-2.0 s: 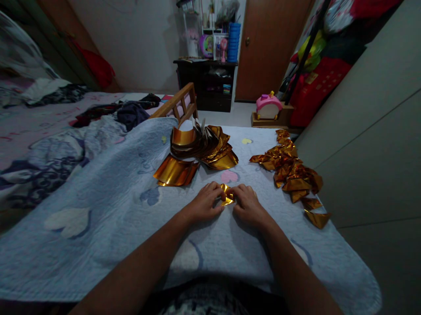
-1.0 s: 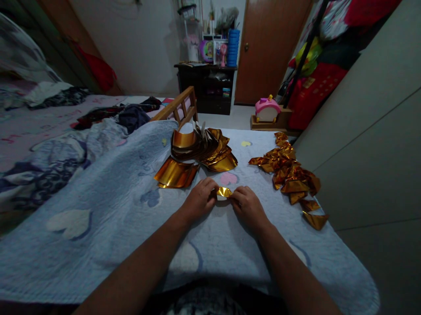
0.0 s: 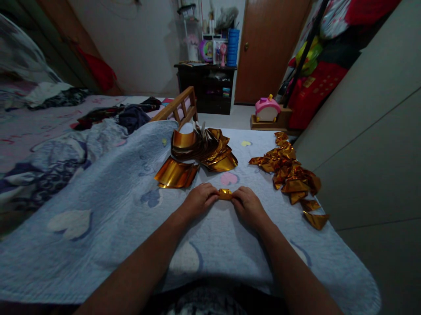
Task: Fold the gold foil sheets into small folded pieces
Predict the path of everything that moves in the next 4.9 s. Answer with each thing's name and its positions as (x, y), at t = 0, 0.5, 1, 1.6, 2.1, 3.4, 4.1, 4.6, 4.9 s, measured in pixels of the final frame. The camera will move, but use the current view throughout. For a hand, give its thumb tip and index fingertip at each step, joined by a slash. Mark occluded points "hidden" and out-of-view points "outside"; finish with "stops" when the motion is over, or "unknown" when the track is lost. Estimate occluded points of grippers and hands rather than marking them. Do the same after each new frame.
right hand: (233, 199)/(229, 201) (233, 195)/(233, 199) (233, 194)/(236, 199) (234, 196)/(231, 194) (233, 195)/(232, 200) (239, 195)/(235, 194) (225, 197)/(232, 196) (233, 196)/(236, 189) (241, 195)/(242, 187)

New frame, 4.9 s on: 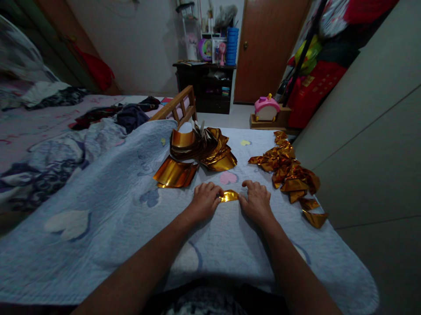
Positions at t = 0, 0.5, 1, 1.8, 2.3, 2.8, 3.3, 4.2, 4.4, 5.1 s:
left hand: (220, 199)/(222, 196) (220, 199)/(223, 196) (223, 203)/(222, 197) (224, 194)/(225, 195) (221, 191)/(221, 195) (225, 200)/(227, 192) (222, 196)/(225, 190) (220, 193)/(220, 190) (218, 190)/(218, 190) (217, 190)/(216, 188)
right hand: (241, 194)/(242, 187) (246, 195)/(241, 189) (239, 198)/(234, 193) (238, 198)/(234, 195) (235, 197)/(230, 195) (238, 193)/(236, 194) (237, 192)/(234, 190) (236, 197)/(232, 191) (235, 201)/(231, 193) (237, 201)/(237, 197)

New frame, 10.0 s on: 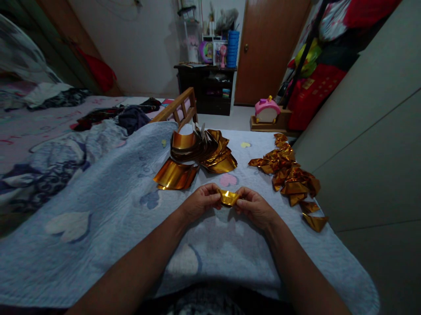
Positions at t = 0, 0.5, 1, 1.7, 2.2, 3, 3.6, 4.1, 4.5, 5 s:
right hand: (236, 203)/(238, 199) (237, 202)/(239, 199) (237, 201)/(239, 199) (235, 200)/(239, 198) (241, 190)/(239, 190) (240, 192)/(239, 190) (239, 197)/(240, 195) (238, 202)/(239, 199) stops

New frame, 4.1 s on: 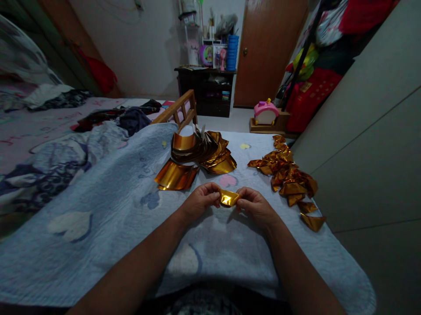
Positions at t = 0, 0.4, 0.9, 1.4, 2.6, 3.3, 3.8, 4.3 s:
small folded gold foil piece: (228, 199) (228, 196) (228, 198) (228, 197) (231, 191) (248, 173) (299, 170) (309, 186)
left hand: (222, 195)/(220, 193) (222, 193)/(219, 193) (223, 195)/(219, 195) (223, 195)/(218, 195) (218, 196)/(222, 197) (217, 191)/(216, 176) (219, 193)/(219, 179) (218, 191)/(221, 185)
right hand: (237, 202)/(238, 200) (236, 199)/(238, 199) (236, 200)/(239, 200) (237, 200)/(239, 200) (241, 192)/(240, 190) (257, 183)/(258, 183) (286, 179)/(293, 181) (264, 182)/(265, 181)

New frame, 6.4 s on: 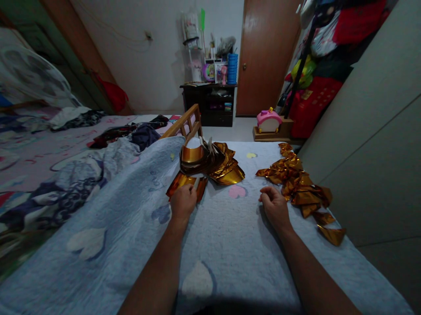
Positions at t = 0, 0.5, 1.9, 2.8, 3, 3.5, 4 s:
gold foil sheet with white back: (182, 186) (181, 184) (236, 208) (234, 210) stops
left hand: (193, 188)/(195, 191) (192, 186)/(191, 188) (227, 199)/(220, 185) (228, 206)/(226, 189) (228, 208)/(227, 191) (226, 209)/(231, 198) (233, 205)/(233, 201)
right hand: (262, 194)/(261, 193) (262, 194)/(260, 193) (247, 205)/(246, 194) (244, 217)/(236, 202) (245, 221)/(234, 214) (244, 223)/(236, 221) (242, 210)/(238, 216)

